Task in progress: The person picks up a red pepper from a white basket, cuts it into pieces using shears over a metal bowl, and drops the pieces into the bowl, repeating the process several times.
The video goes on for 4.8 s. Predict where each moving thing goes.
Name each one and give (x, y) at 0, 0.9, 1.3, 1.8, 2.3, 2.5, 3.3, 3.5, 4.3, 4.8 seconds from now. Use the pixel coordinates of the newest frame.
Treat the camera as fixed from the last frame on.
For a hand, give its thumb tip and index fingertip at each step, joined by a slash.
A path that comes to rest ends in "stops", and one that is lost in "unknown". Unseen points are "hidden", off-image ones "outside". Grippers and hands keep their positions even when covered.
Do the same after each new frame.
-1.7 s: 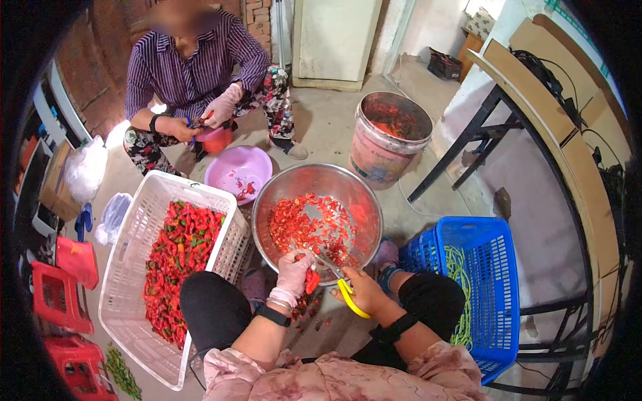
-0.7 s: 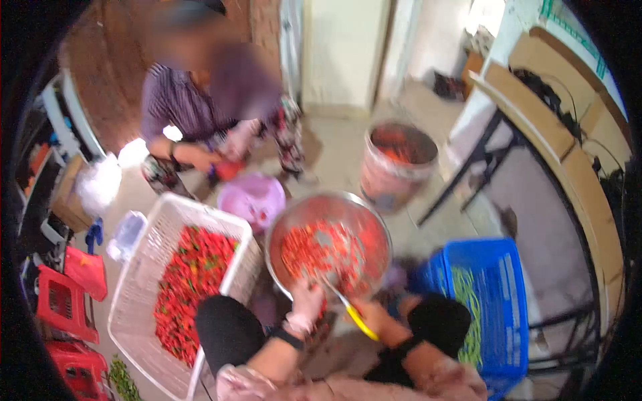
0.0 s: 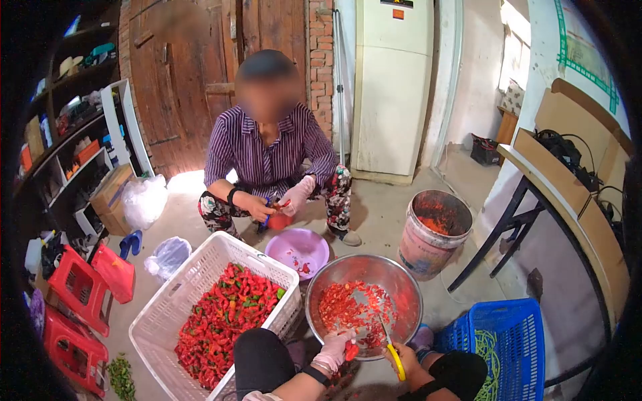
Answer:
yellow-handled shears: (390, 346) (388, 346) (387, 346) (381, 351) (370, 363) (370, 362) (375, 356) (376, 355) (403, 337) (398, 326)
handful of red peppers: (351, 350) (342, 373) (341, 374) (331, 329) (336, 331) (337, 331) (333, 326) (337, 329) hidden hidden
left hand: (352, 332)/(352, 331) (351, 365)/(347, 361) (354, 366)/(353, 362) (327, 316)/(327, 319) (327, 317)/(326, 319) (327, 317)/(326, 319) (327, 312)/(329, 312) (338, 314)/(340, 313) (349, 322)/(346, 327) (335, 338)/(331, 339)
right hand: (383, 350)/(384, 350) (381, 351)/(385, 352) (380, 353)/(384, 353) (375, 363)/(377, 350) (364, 374)/(370, 358) (364, 372)/(371, 357) (369, 368)/(374, 353) (369, 365)/(375, 350) (396, 344)/(396, 333) (405, 338)/(398, 336)

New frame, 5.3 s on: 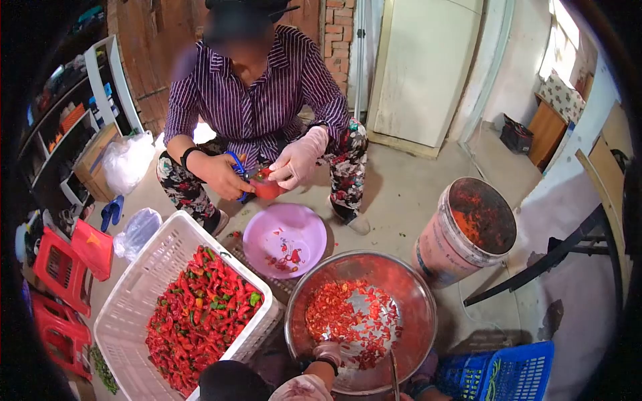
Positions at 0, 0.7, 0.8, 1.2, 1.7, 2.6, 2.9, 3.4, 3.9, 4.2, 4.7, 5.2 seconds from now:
yellow-handled shears: (395, 381) outside outside outside outside outside outside outside outside outside outside outside
handful of red peppers: hidden (355, 371) (351, 385) outside (344, 394) (337, 389) (333, 400) (336, 391) (335, 397) (338, 392) (339, 390) (342, 398)
left hand: (333, 351)/(328, 353) (359, 371)/(357, 367) (354, 386)/(352, 381) (347, 400)/(345, 394) (348, 390)/(347, 385) (343, 383)/(342, 377) (347, 390)/(348, 387) (349, 388)/(349, 388) (347, 385)/(348, 385) (349, 385)/(349, 384) (348, 384)/(348, 384) (352, 389)/(352, 390)
right hand: outside/(394, 394) outside/(394, 397) outside/(387, 397) outside outside outside outside outside outside outside outside outside

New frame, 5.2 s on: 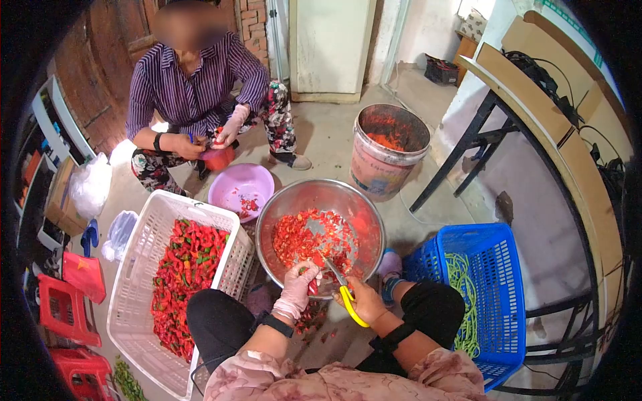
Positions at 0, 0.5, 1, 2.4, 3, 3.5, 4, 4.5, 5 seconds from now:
yellow-handled shears: (344, 288) (348, 285) (343, 291) (344, 290) (356, 276) (352, 283) (343, 291) stops
handful of red peppers: (312, 280) (307, 282) (305, 282) (308, 276) (305, 291) (304, 286) (296, 278) (314, 273) (316, 279)
left hand: (316, 269)/(317, 270) (310, 265)/(311, 267) (309, 267)/(310, 269) (317, 270)/(318, 270) (314, 297)/(312, 294) (300, 264)/(311, 282) (289, 260)/(296, 265) (313, 269)/(316, 269) (315, 272)/(318, 274)
right hand: (337, 296)/(348, 281) (340, 297)/(342, 284) (338, 300)/(337, 295) (338, 301)/(337, 292) (348, 282)/(350, 282) (346, 289)/(348, 291) (337, 299)/(335, 291) stops

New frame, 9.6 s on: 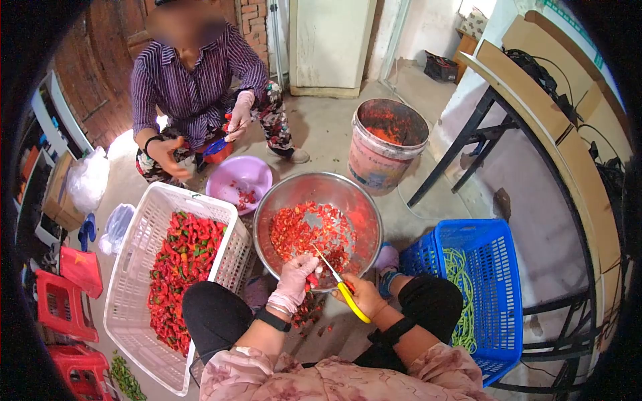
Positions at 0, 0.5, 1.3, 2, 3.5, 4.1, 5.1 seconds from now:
yellow-handled shears: (340, 284) (341, 285) (345, 287) (351, 273) (332, 291) (340, 284) (341, 284)
handful of red peppers: (312, 276) (310, 274) (305, 277) hidden (299, 268) (306, 276) (309, 277)
left hand: (314, 258)/(319, 263) (311, 257)/(315, 260) (313, 264)/(314, 267) (306, 299)/(296, 292) (286, 251)/(297, 259) (308, 260)/(312, 263) (311, 262)/(314, 265)
right hand: (333, 295)/(339, 283) (335, 295)/(342, 276) (341, 298)/(346, 276) (344, 284)/(352, 270) (324, 303)/(330, 288) (331, 294)/(332, 281) (334, 294)/(343, 276)

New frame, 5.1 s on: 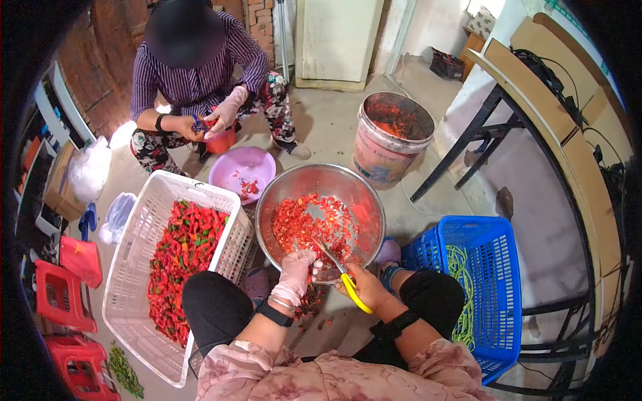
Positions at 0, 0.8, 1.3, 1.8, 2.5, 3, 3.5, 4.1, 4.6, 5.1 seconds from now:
yellow-handled shears: (344, 276) (343, 279) (341, 277) (346, 277) (343, 279) (342, 278) (345, 278) (343, 278) (357, 262) (349, 269)
left hand: (314, 253)/(317, 256) (315, 253)/(319, 254) (318, 254)/(321, 261) (312, 252)/(314, 259) (315, 254)/(320, 256) (313, 253)/(317, 257) (313, 250)/(318, 256) (310, 250)/(313, 260) (315, 279)/(309, 282) (302, 253)/(307, 256)
right hand: (336, 286)/(346, 268) (336, 290)/(346, 268) (334, 287)/(342, 272) (338, 287)/(347, 268) (334, 290)/(342, 272) (336, 290)/(342, 275) (338, 291)/(335, 277) (338, 291)/(337, 280) (349, 269)/(350, 267) (342, 277)/(345, 273)

